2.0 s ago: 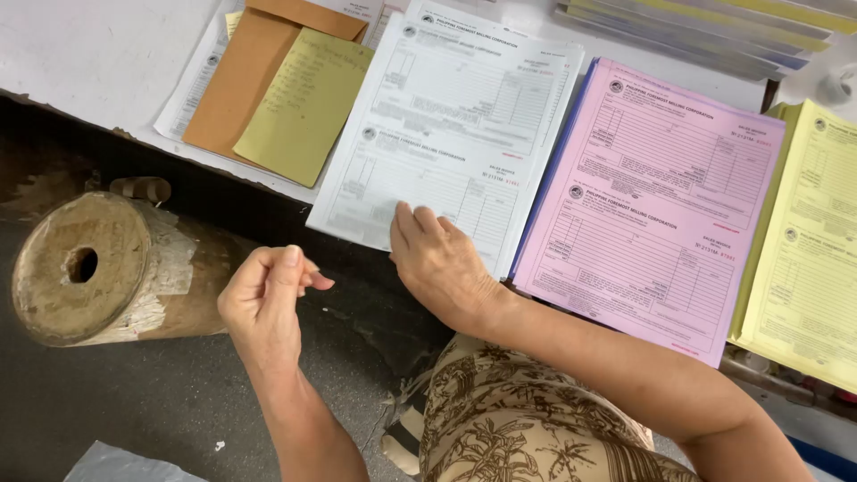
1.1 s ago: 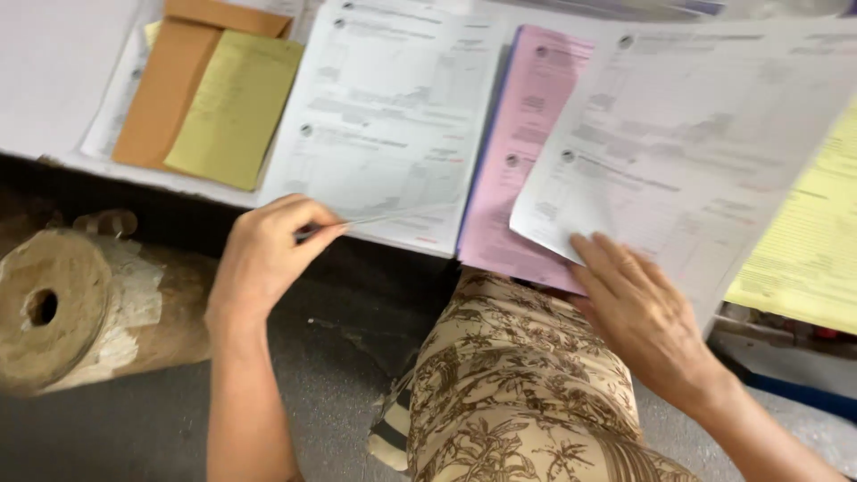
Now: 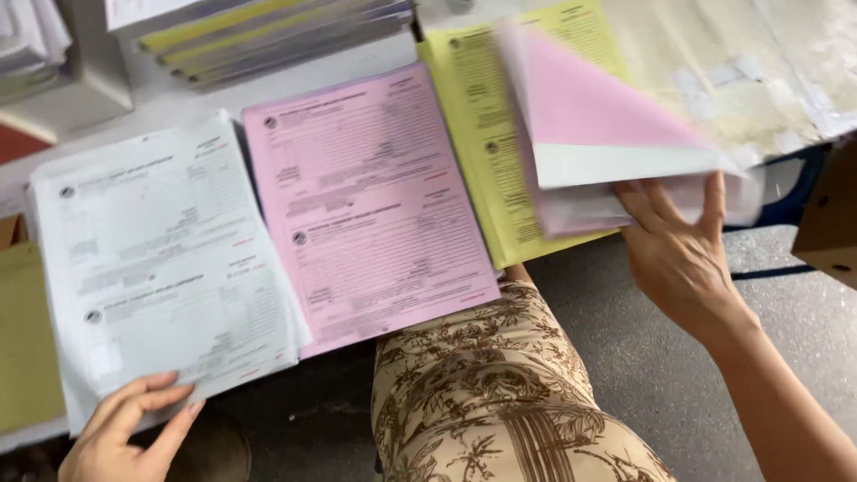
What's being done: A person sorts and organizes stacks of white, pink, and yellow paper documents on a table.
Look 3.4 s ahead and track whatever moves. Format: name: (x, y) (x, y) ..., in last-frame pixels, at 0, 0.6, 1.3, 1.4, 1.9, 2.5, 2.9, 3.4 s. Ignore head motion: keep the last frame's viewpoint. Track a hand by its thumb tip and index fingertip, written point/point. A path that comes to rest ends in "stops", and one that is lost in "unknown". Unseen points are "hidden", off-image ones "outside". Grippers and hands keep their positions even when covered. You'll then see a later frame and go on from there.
first bundle of white, pink and yellow forms: (616, 141) (546, 135) (163, 297) (171, 296) (191, 258) (338, 197) (350, 236) (364, 186)
white invoice sheet: (167, 268) (145, 295) hidden hidden hidden hidden hidden hidden
white invoice sheet: hidden hidden hidden hidden (103, 345) (156, 300) (130, 316) (104, 287)
left hand: (191, 415)/(178, 404) (177, 420)/(168, 410) (116, 434)/outside (105, 435)/outside (157, 455)/(135, 408) (134, 400)/(130, 384) (198, 406)/(188, 394) (198, 359)/(216, 334)
right hand: (640, 233)/(615, 223) (559, 189)/(563, 144) (189, 388)/(209, 382) (190, 372)/(201, 365) (306, 333)/(209, 299) (419, 291)/(372, 298) (406, 351)/(401, 335) (437, 224)/(430, 190)

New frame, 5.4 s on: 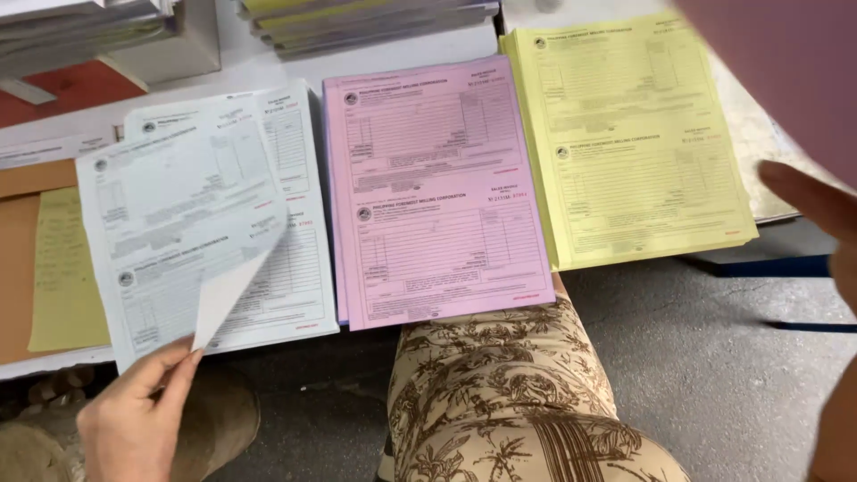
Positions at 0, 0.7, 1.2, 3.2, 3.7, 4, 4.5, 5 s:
first bundle of white, pink and yellow forms: hidden (710, 134) (749, 109) hidden hidden (515, 140) (474, 153) (479, 180)
white invoice sheet: (188, 241) (353, 195) (402, 196) hidden hidden hidden hidden hidden
white invoice sheet: hidden hidden hidden (125, 198) (418, 170) (391, 230) (436, 204) (479, 180)
white invoice sheet: hidden hidden hidden hidden (227, 215) (241, 210) (262, 222) (213, 219)
left hand: (195, 355)/(187, 339) (414, 318)/(418, 290) (409, 319)/(396, 307) (155, 301)/(137, 287) (405, 316)/(430, 289) (431, 313)/(448, 290) (287, 287)/(281, 235) (232, 338)/(230, 286)

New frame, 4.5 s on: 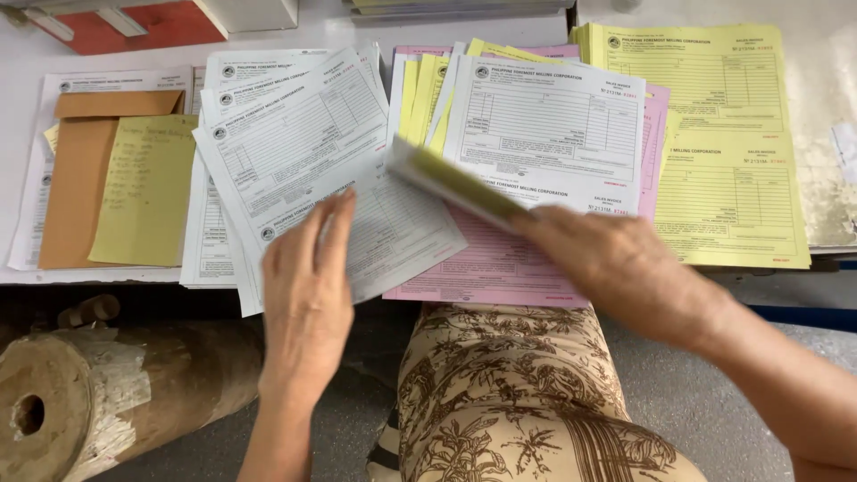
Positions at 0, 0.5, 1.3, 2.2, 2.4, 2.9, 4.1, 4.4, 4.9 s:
first bundle of white, pink and yellow forms: (536, 147) (531, 177) (686, 121) (745, 146) (737, 106) (539, 170) (718, 156) (773, 91) (623, 154)
white invoice sheet: (487, 195) (531, 177) hidden hidden hidden hidden hidden hidden hidden
white invoice sheet: (321, 187) (271, 181) (205, 152) (459, 187) (469, 180) hidden hidden hidden hidden
left hand: (334, 253)/(341, 200) (271, 297)/(277, 247) (204, 244)/(162, 225) (483, 297)/(461, 293) (487, 303)/(473, 295) (404, 276)/(312, 194) (389, 277)/(380, 235) (478, 275)/(471, 196) (337, 73)/(427, 81)
right hand: (555, 240)/(519, 216) (528, 303)/(516, 285) (711, 180)/(709, 174) (793, 225)/(802, 211) (693, 192)/(676, 164) (554, 227)/(527, 166) (744, 278)/(745, 270) (845, 160)/(818, 135) (760, 125)/(823, 30)

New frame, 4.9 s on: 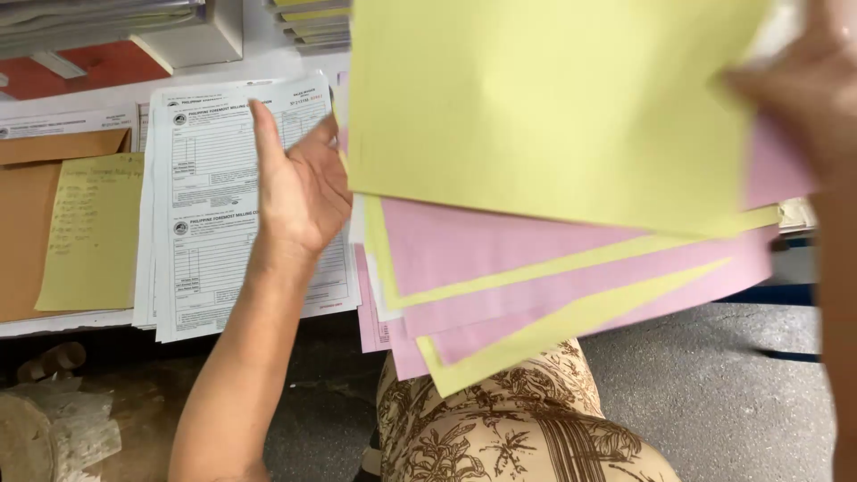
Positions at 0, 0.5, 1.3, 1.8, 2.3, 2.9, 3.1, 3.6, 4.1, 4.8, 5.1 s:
first bundle of white, pink and yellow forms: (556, 161) (507, 200) (532, 115) (535, 115) (527, 108) (523, 139) (513, 128) hidden hidden hidden hidden
second bundle of white, pink and yellow forms: (241, 214) (241, 214) (241, 214) (241, 214) (241, 214) (241, 214) (241, 214) (241, 214) (241, 214) (241, 248) (217, 221)
left hand: (263, 106)/(362, 104) (424, 187)/(430, 186) (368, 182)/(313, 58) (402, 145)/(345, 65) (375, 119)/(338, 52) (383, 173)/(352, 135) (378, 177)/(298, 103) unknown
right hand: (680, 123)/(724, 31) (604, 178)/(600, 146) (747, 108)/(759, 67) (690, 108)/(729, 55) (733, 88)/(751, 47) (646, 134)/(681, 80) (647, 142)/(668, 108) unknown

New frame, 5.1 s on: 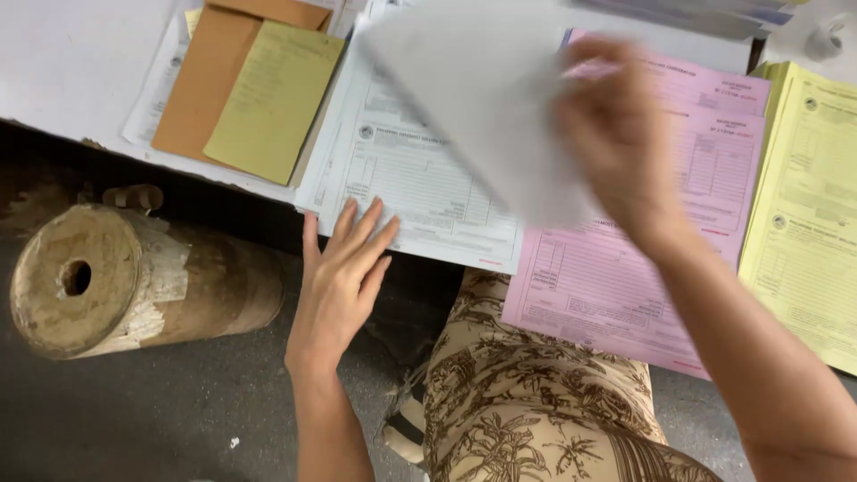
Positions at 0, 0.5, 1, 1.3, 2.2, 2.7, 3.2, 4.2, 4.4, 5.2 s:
second bundle of white, pink and yellow forms: (482, 107) (675, 180) (664, 185) outside outside (459, 126) (452, 136) (669, 195) (817, 195) outside
white invoice sheet: (408, 181) (432, 119) (435, 120) (426, 114) (430, 122) hidden hidden hidden hidden hidden
white invoice sheet: hidden hidden hidden hidden hidden hidden hidden (482, 81) (574, 140) (598, 171)
left hand: (387, 257)/(396, 224) (373, 233)/(366, 224) (359, 228)/(354, 215) (354, 232)/(349, 204) (369, 243)/(369, 209) (345, 228)/(335, 200) (356, 248)/(354, 234) (472, 227)/(505, 209) (530, 284)/(542, 276) (547, 267)/(536, 259)
right hand: (569, 108)/(577, 63) (600, 355)/(602, 303) (680, 275)/(682, 273) (833, 300)/(853, 294) outside (398, 234)/(400, 222) (446, 161)/(457, 152) (601, 299)/(606, 297) (790, 267)/(842, 240) (803, 366)/(815, 364)

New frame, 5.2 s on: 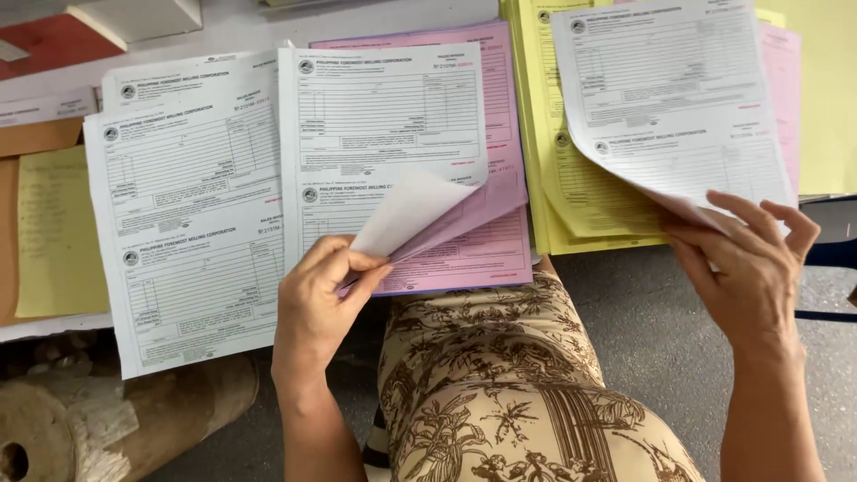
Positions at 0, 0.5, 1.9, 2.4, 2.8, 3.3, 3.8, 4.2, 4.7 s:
second bundle of white, pink and yellow forms: (676, 120) (664, 114) (676, 121) (682, 118) (563, 95) (431, 160) (763, 86) (659, 146) (643, 115)
white invoice sheet: (194, 234) (194, 234) (174, 204) (149, 179) (375, 187) (292, 164) hidden hidden hidden
left hand: (388, 271)/(374, 269) (406, 274)/(392, 244) (186, 332)/(174, 318) (230, 293)/(255, 270) (408, 316)/(424, 298) (431, 332)/(427, 291) (440, 309)/(455, 253) (444, 318)/(453, 249) (459, 315)/(442, 220)
right hand: (672, 242)/(679, 236) (697, 226)/(705, 224) (696, 229)/(707, 244) (699, 238)/(705, 233) (555, 242)/(528, 222) (439, 284)/(436, 270) (725, 182)/(711, 173) (653, 285)/(654, 254) (723, 240)/(718, 226)

